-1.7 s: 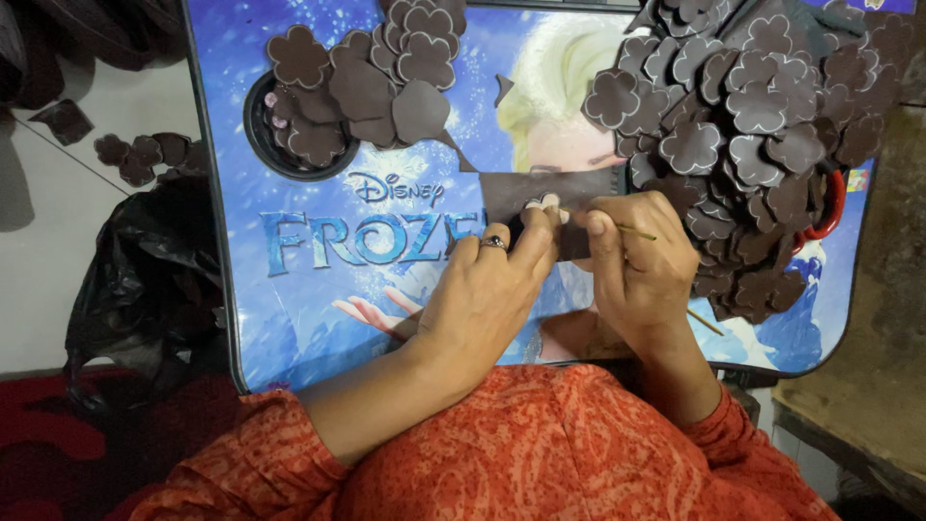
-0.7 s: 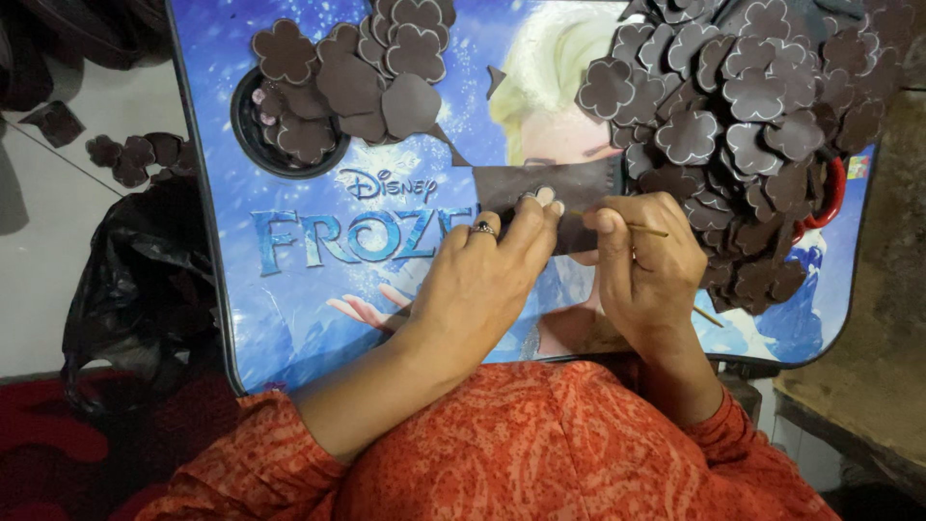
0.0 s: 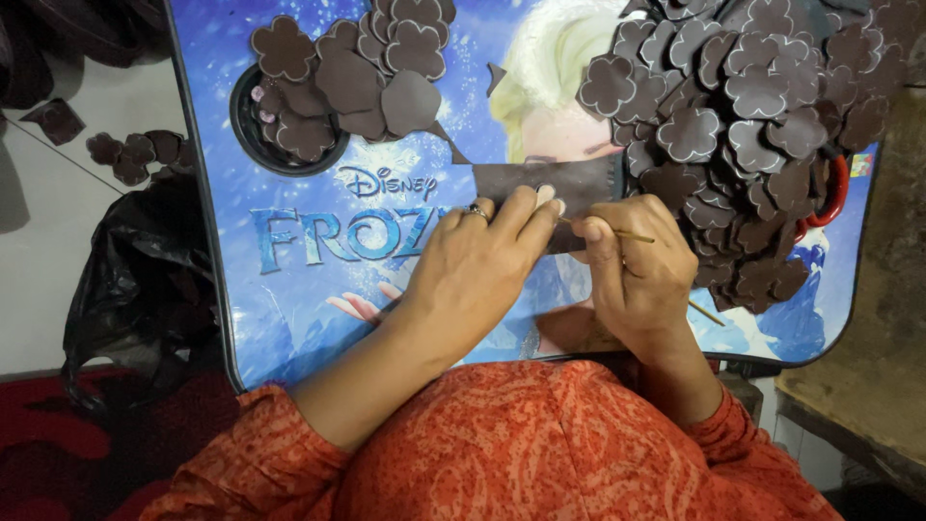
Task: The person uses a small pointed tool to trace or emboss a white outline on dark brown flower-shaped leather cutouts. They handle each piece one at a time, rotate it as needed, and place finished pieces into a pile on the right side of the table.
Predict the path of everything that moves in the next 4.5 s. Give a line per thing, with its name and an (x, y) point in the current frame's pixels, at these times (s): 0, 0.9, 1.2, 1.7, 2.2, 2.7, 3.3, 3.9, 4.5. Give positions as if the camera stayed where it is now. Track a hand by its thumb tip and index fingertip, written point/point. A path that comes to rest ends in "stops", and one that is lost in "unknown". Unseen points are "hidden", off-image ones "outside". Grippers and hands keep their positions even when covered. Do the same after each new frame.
thin gold tracing pen: (609, 230) (592, 239) (596, 237) (604, 239) (609, 236) (612, 232) (642, 233) (591, 205) (584, 211)
small pink flower template: (546, 203) (546, 208) (545, 208) (546, 209) (547, 209) (548, 209) (545, 212) (517, 169) (523, 184)
dark brown leather rectangle: (550, 207) (550, 207) (550, 207) (550, 207) (550, 207) (550, 207) (550, 207) (550, 207) (566, 220)
brown leather flower cutout: (546, 205) (546, 209) (545, 211) (546, 212) (548, 212) (548, 212) (547, 213) (550, 209) (868, 108)
left hand: (519, 247)/(545, 196) (518, 226)/(546, 204) (519, 225)/(546, 204) (519, 226)/(548, 204) (542, 227)/(550, 207) (542, 228)/(549, 207) (542, 233)/(540, 189) (507, 170)/(498, 151) (514, 186)/(509, 166)
right hand: (588, 217)/(587, 224) (567, 228)/(562, 235) (572, 223)/(569, 228) (588, 225)/(580, 235) (590, 222)/(586, 232) (592, 215)/(592, 226) (655, 211)/(618, 231) (552, 225)/(574, 176) (623, 193)/(633, 182)

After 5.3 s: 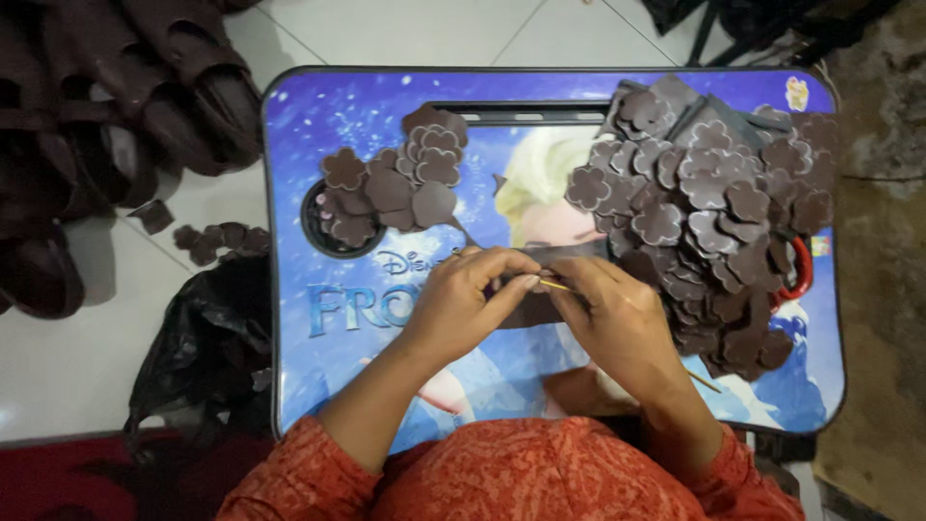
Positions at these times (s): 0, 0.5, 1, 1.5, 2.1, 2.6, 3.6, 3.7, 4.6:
thin gold tracing pen: (561, 287) (572, 279) (584, 277) (620, 267) (593, 267) (573, 263) (610, 259) (596, 267) (577, 270)
small pink flower template: (532, 279) (539, 271) (549, 267) (590, 255) (546, 270) (541, 270) stops
brown leather flower cutout: (433, 204) (439, 208) (518, 246) (526, 268) (538, 272) stops
left hand: (531, 283)/(530, 271) (440, 215)/(426, 182) (492, 273)/(516, 270) (536, 280)/(532, 256) (528, 297)/(535, 249) (525, 294)/(529, 246) (527, 278)/(524, 259) stops
right hand: (553, 289)/(553, 263) (558, 276)/(560, 258) (560, 278)/(561, 255) (600, 262)/(604, 249) (559, 273)/(561, 251) (551, 264)/(544, 242) (581, 261)/(587, 237) (568, 279)/(578, 252) (548, 290)/(559, 250)

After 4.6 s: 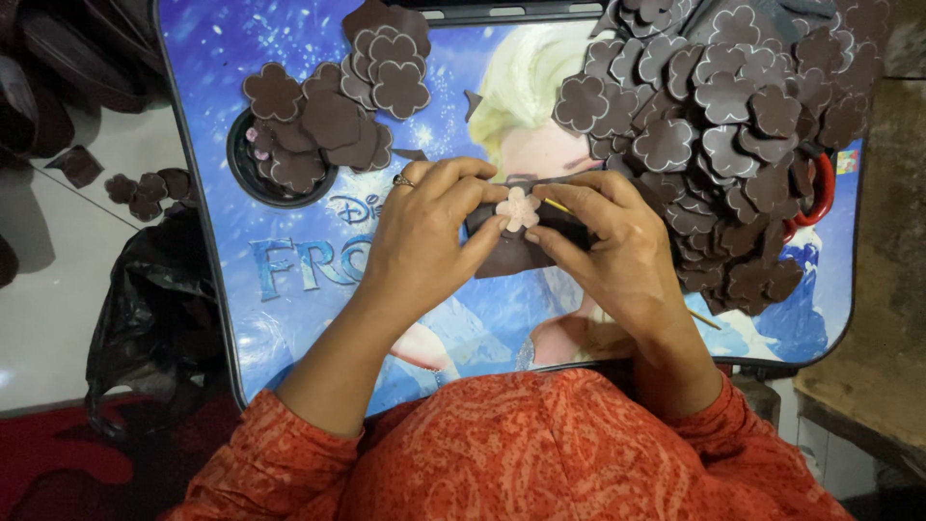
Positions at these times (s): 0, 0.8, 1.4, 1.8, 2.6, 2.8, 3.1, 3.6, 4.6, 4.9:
thin gold tracing pen: (564, 210) (561, 210) (560, 212) (585, 200) (573, 204) (571, 204) (570, 204) (571, 205) (564, 210) (564, 210)
left hand: (503, 221)/(501, 196) (486, 209)/(498, 191) (507, 229)/(500, 199) (505, 229)/(501, 199) (506, 228)/(500, 188) (508, 228)/(510, 182) (507, 227)/(508, 181) (508, 229)/(509, 181) (500, 221)/(509, 188) (498, 219)/(510, 187)
right hand: (531, 235)/(543, 187) (530, 235)/(541, 188) (530, 235)/(540, 188) (562, 210)/(557, 180) (535, 233)/(547, 187) stops

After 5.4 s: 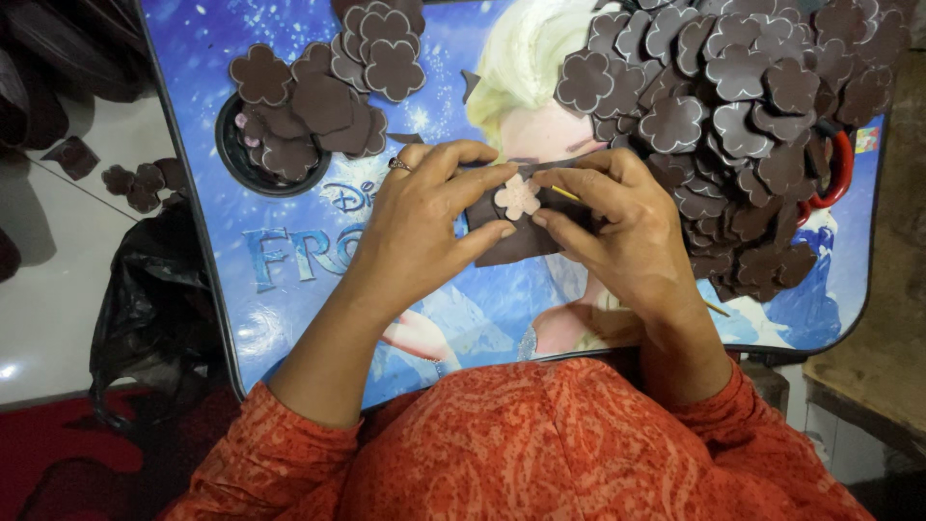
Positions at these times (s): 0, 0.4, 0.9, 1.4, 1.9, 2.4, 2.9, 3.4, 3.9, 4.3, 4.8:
thin gold tracing pen: (569, 195) (569, 195) (572, 197) (577, 199) (555, 193) (552, 187) (555, 179) (561, 180) (569, 186) (581, 188) (570, 206)
left hand: (503, 231)/(510, 168) (507, 230)/(515, 157) (490, 249)/(516, 197) (492, 256)/(513, 194) (494, 255)/(506, 208) (491, 256)/(506, 206) (487, 254)/(500, 202) (488, 254)/(497, 210) (490, 250)/(505, 194) (488, 245)/(510, 178) (489, 246)/(511, 177)
right hand: (537, 220)/(544, 174) (539, 218)/(544, 171) (583, 186)/(574, 179) (561, 187)/(548, 191) (529, 181)/(521, 184) (535, 179)/(527, 183) (540, 168)/(531, 173) (545, 166)/(539, 170) (553, 175)/(548, 179) (565, 173)/(561, 180) (549, 194)/(548, 197)

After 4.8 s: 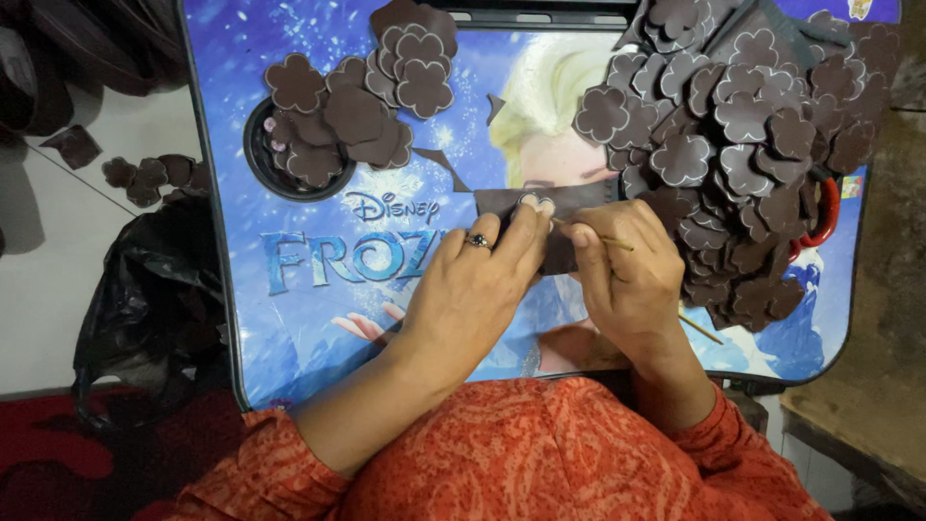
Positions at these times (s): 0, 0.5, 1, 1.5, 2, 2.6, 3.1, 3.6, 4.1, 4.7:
thin gold tracing pen: (593, 234) (597, 240) (587, 243) (592, 242) (583, 248) (570, 242) (561, 242) (622, 238) (594, 229) (564, 219)
small pink flower template: (537, 211) (536, 214) (537, 216) (537, 216) (537, 217) (535, 217) (534, 215) (530, 217) (531, 217) (514, 180)
left hand: (512, 265)/(537, 204) (509, 254)/(539, 209) (516, 234)/(539, 215) (516, 234)/(537, 213) (518, 234)/(532, 220) (510, 228)/(530, 219) (502, 222)/(527, 213) (485, 193)/(512, 180) (524, 218)/(515, 198) (494, 180)/(488, 165)
right hand: (575, 222)/(574, 225) (583, 228)/(580, 235) (566, 231)/(565, 239) (576, 228)/(575, 238) (559, 235)/(560, 242) (548, 230)/(548, 230) (538, 229)/(536, 227) (630, 226)/(597, 231) (629, 215)/(607, 213) (524, 235)/(547, 200)

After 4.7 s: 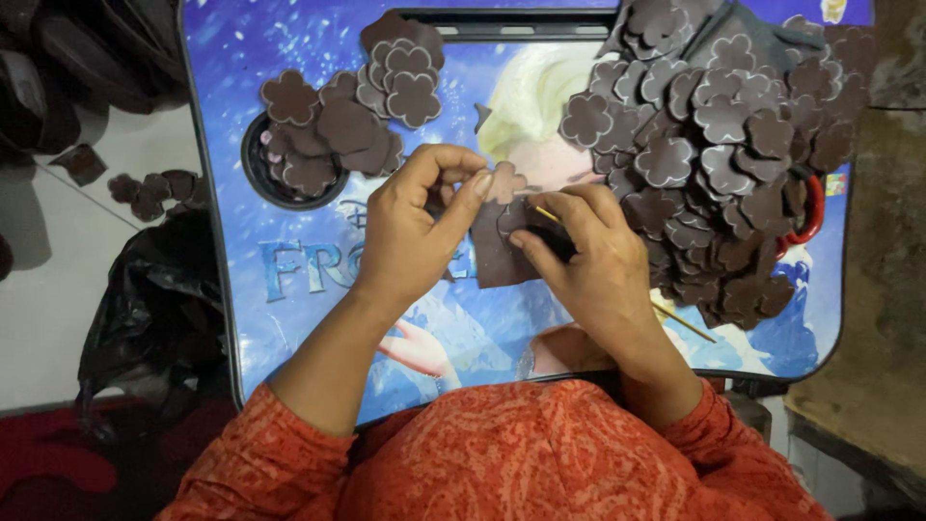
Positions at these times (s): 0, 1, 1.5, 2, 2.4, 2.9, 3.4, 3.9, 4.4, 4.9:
thin gold tracing pen: (556, 220) (569, 240) (562, 230) (568, 227) (573, 224) (580, 220) (569, 217) (547, 216) (571, 207) (572, 224)
small pink flower template: (503, 182) (520, 225) (510, 225) (570, 196) (585, 193) (534, 230) (531, 228) stops
brown leather flower cutout: (522, 221) (729, 173) stops
brown leather flower cutout: (347, 126) (347, 126) (406, 150) (465, 174) (526, 230) stops
left hand: (484, 183)/(478, 169) (515, 219)/(508, 209) (405, 144)/(366, 88) (497, 206)/(471, 125) (526, 256)/(524, 185) (511, 244)/(514, 211) (504, 242)/(509, 209) (497, 241)/(507, 205) (513, 243)/(512, 208) (511, 242)/(510, 209)
right hand: (516, 237)/(538, 202) (538, 233)/(544, 218) (530, 230)/(539, 221) (588, 200)/(591, 192) (610, 197)/(608, 191) (553, 226)/(553, 207) (550, 220)/(545, 200) (542, 220)/(534, 198) (548, 211)/(551, 189) (553, 238)/(555, 208)

